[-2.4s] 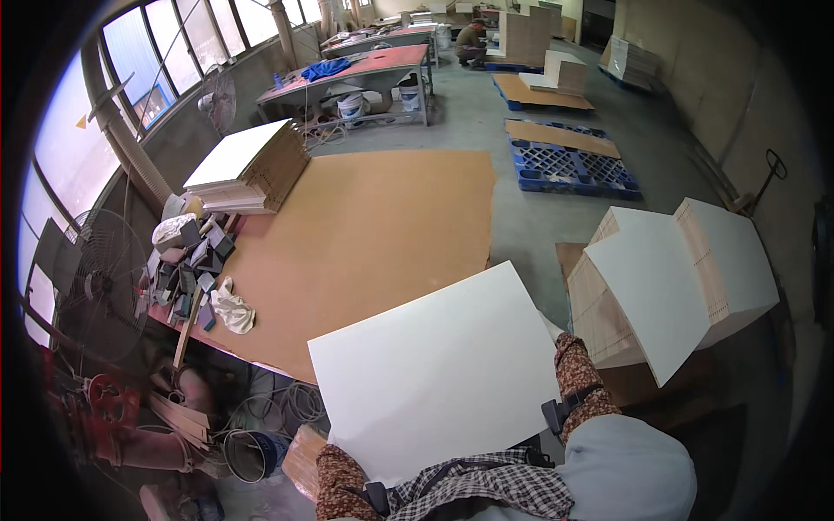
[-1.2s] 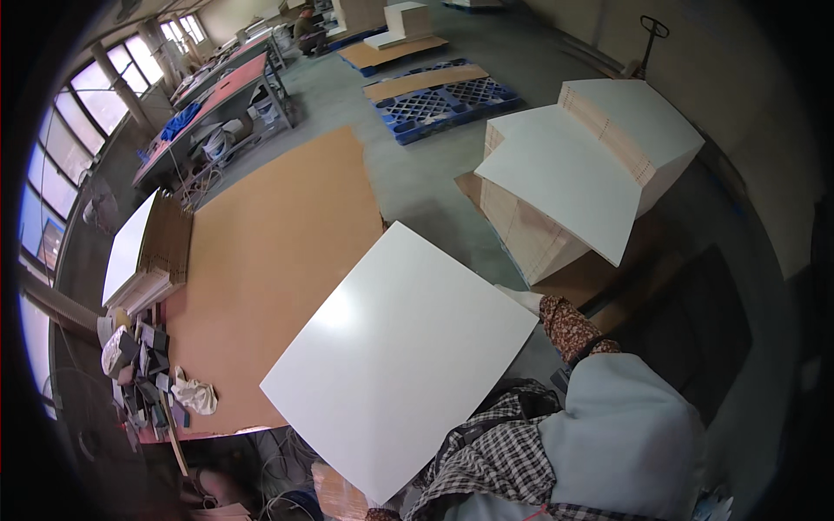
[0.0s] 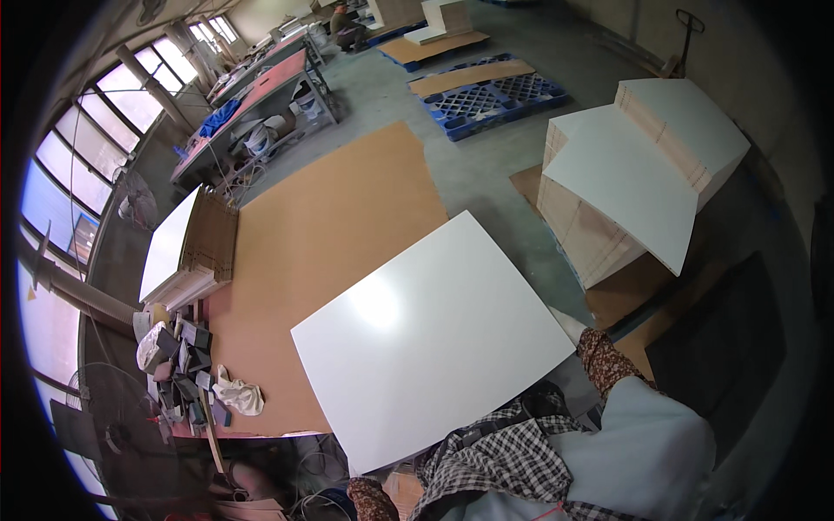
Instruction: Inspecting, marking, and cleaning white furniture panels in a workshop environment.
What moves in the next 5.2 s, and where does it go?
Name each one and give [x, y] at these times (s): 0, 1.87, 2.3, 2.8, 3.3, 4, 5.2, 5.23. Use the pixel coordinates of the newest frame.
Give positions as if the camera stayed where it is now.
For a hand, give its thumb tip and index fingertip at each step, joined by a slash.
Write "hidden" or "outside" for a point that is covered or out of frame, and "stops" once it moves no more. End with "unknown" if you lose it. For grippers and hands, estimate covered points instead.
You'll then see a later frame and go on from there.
stack of white panels: [430, 341] [427, 323] [423, 324] [419, 327] [412, 320] [407, 331] [427, 323] [427, 323]
right hand: [536, 307]/[524, 307] [560, 307]/[547, 310] [546, 327]/[536, 327] [542, 331]/[534, 336] [531, 335]/[528, 340] [510, 332]/[514, 336] [663, 271]/[671, 285] [663, 267]/[671, 282]

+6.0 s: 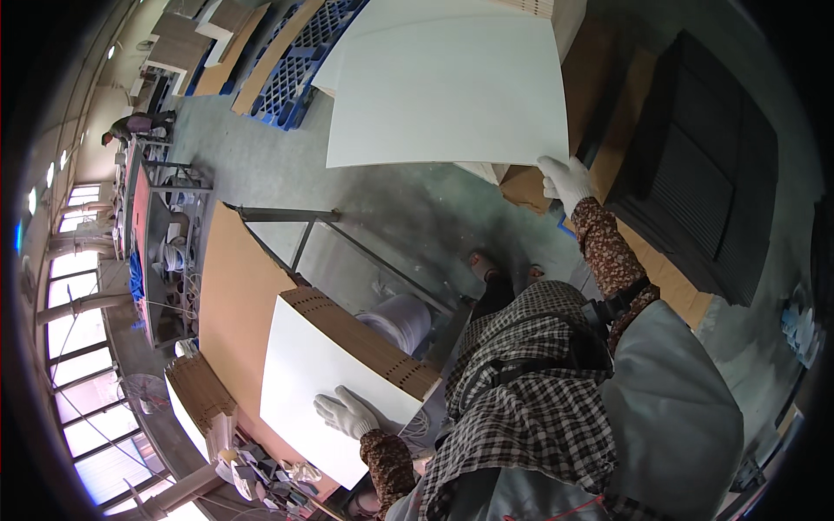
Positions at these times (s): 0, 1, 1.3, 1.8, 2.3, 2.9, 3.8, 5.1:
right hand: [540, 161]/[547, 161] [536, 161]/[547, 162] [541, 178]/[554, 163] [537, 177]/[557, 164] [539, 174]/[557, 160] [540, 170]/[558, 160] [538, 168]/[556, 161] [556, 161]/[552, 159]

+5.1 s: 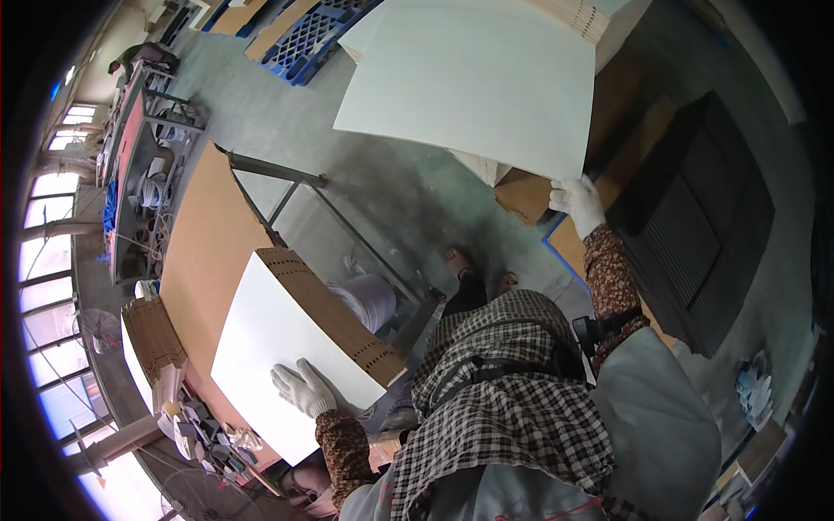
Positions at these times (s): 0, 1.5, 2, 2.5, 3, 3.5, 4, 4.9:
single white panel: [476, 85] [429, 86] [296, 51] [232, 63] [214, 68] [176, 73] [163, 68] [164, 49]
right hand: [564, 177]/[560, 175] [548, 179]/[523, 182] [357, 67]/[351, 82] [261, 37]/[261, 55] [235, 29]/[238, 40] [188, 46]/[194, 56] [178, 47]/[181, 54] [174, 29]/[176, 35]

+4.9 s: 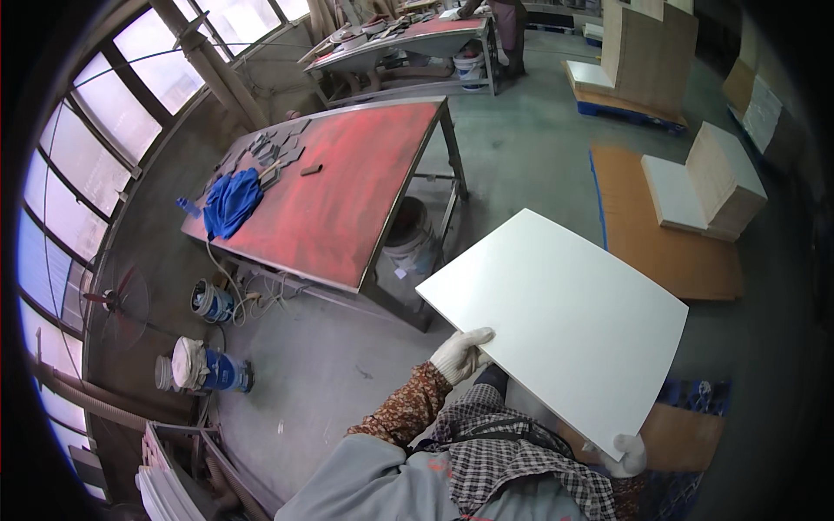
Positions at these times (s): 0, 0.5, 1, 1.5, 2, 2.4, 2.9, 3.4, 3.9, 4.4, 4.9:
single white panel: [560, 319] [533, 133] [499, 67] [455, 44] [438, 48] [408, 50] [382, 43] [386, 45] [385, 61] stops
left hand: [489, 331]/[499, 324] [438, 136]/[445, 135] [383, 72]/[403, 82] [376, 60]/[379, 71] [388, 63]/[385, 77] [364, 72]/[365, 85] [350, 57]/[350, 69] [359, 53]/[361, 63] stops
right hand: [621, 436]/[602, 414] [619, 222]/[606, 210] [573, 74]/[561, 82] [508, 27]/[500, 37] [474, 23]/[469, 29] [430, 26]/[426, 31] [399, 28]/[399, 31] [405, 34]/[404, 38] [407, 32]/[405, 32] [410, 32]/[407, 32] [404, 26]/[402, 26]

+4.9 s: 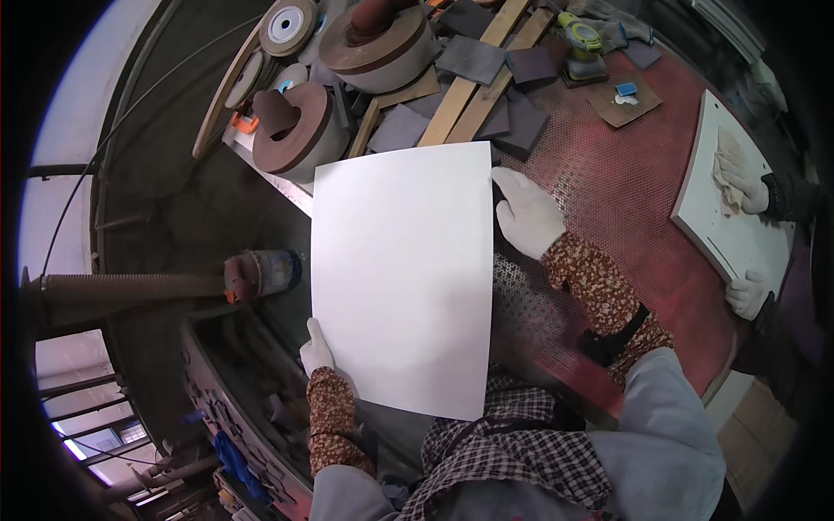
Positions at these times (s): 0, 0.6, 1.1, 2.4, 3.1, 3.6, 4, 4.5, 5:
small blue scraper: [625, 89] [625, 89] [627, 91] [619, 110] [512, 172] [508, 169] [508, 175] [508, 171] [507, 179]
right hand: [506, 197]/[498, 176] [656, 89]/[654, 87] [636, 94]/[628, 78] [619, 106]/[602, 108] [520, 174]/[519, 168] [513, 170]/[513, 165] [511, 177]/[511, 172] stops

